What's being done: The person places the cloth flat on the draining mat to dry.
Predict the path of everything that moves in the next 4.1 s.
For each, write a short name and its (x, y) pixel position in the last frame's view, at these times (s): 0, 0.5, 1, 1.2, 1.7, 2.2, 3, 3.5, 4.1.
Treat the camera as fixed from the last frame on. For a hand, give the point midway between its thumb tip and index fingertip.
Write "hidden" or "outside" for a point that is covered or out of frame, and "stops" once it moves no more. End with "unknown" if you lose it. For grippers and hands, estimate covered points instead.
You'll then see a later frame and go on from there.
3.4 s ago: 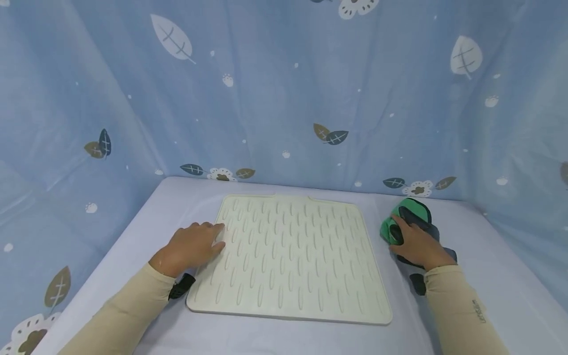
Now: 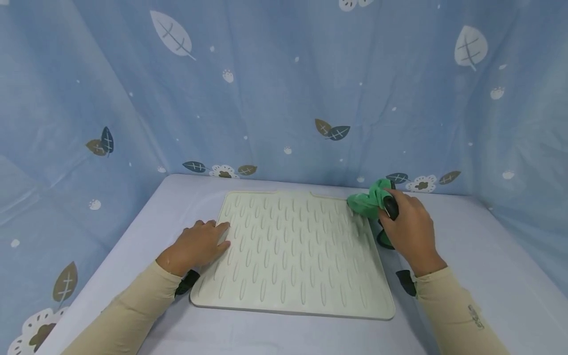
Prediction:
green and dark gray cloth: (372, 202) (365, 206) (358, 208) (356, 208) (349, 213) (338, 219) (324, 226) (315, 235) (304, 247)
right hand: (385, 201) (378, 202) (373, 203) (372, 203) (365, 206) (353, 213) (337, 224) (331, 226) (320, 238)

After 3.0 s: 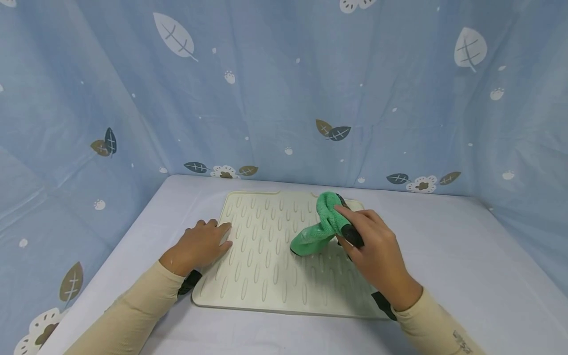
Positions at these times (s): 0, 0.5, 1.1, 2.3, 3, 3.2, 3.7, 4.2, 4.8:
green and dark gray cloth: (325, 226) (316, 235) (305, 247) (303, 249) (303, 249) (301, 248) (301, 248) (300, 246) (299, 237)
left hand: (226, 236) (226, 236) (226, 236) (246, 236) (275, 262) (277, 269) (280, 279) (277, 268) (267, 244)
right hand: (337, 224) (332, 226) (321, 238) (321, 249) (319, 248) (319, 248) (318, 248) (317, 246) (321, 236)

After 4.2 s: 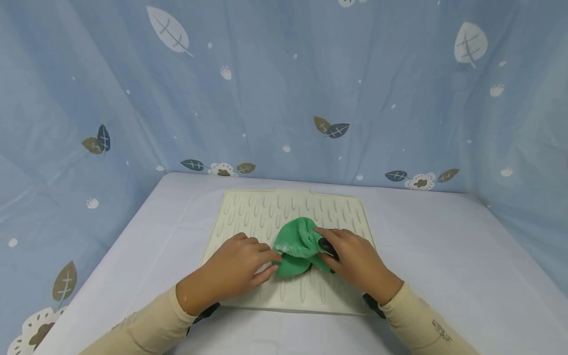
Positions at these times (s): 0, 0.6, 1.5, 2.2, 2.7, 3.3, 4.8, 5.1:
left hand: (275, 267) (264, 243) (262, 237) (252, 258) (252, 250) (246, 234) (266, 256) (266, 264)
right hand: (315, 244) (319, 235) (320, 237) (319, 246) (326, 243) (332, 234) (315, 256) (315, 265)

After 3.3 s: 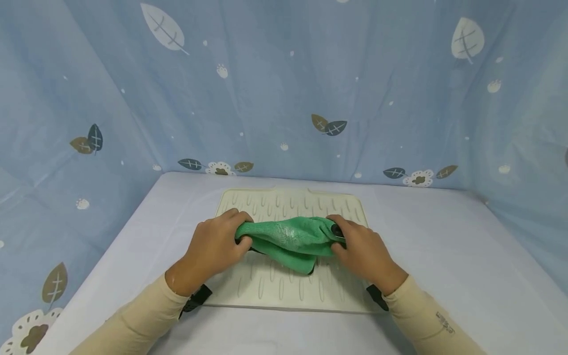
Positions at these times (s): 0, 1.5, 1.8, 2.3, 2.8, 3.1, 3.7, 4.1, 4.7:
left hand: (244, 234) (265, 255) (264, 264) (260, 264) (258, 264) (255, 264) (253, 263) (247, 262) (244, 241)
right hand: (330, 233) (314, 255) (314, 264) (321, 258) (319, 262) (318, 264) (322, 262) (325, 260) (326, 252)

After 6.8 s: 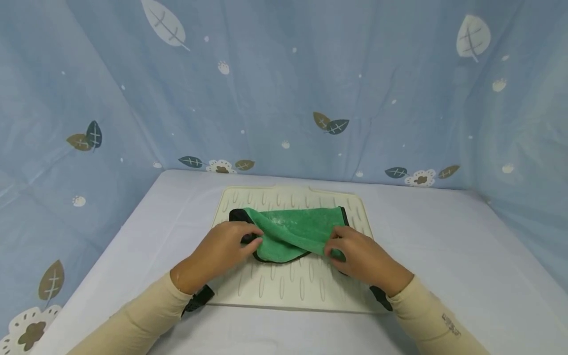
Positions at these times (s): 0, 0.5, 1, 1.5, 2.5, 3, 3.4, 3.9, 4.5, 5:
green and dark gray cloth: (291, 232) (292, 230) (292, 231) (292, 233) (292, 241) (291, 243) (289, 248) (290, 250) stops
left hand: (259, 241) (253, 228) (246, 220) (248, 220) (238, 230) (242, 241) (238, 248) (238, 256) stops
right hand: (328, 263) (327, 259) (331, 258) (339, 272) (345, 273) (337, 283) (342, 288) (340, 291) (337, 210) (335, 223)

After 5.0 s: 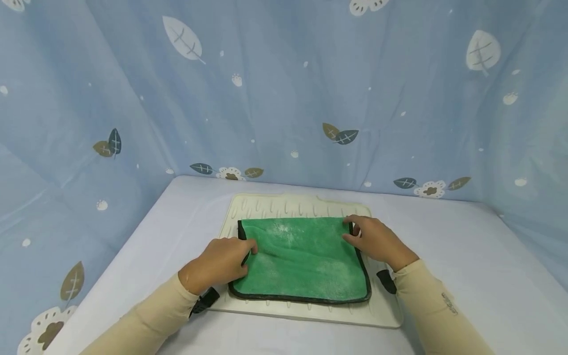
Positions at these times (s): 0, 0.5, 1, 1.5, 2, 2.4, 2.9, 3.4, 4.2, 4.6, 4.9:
left hand: (248, 264) (247, 264) (248, 264) (248, 265) (247, 264) (248, 264) (248, 232) (246, 243) (248, 233) (246, 217) (248, 214)
right hand: (342, 231) (342, 229) (342, 241) (338, 239) (339, 244) (337, 235) (336, 233) (339, 244) (338, 235) (341, 226) (343, 221)

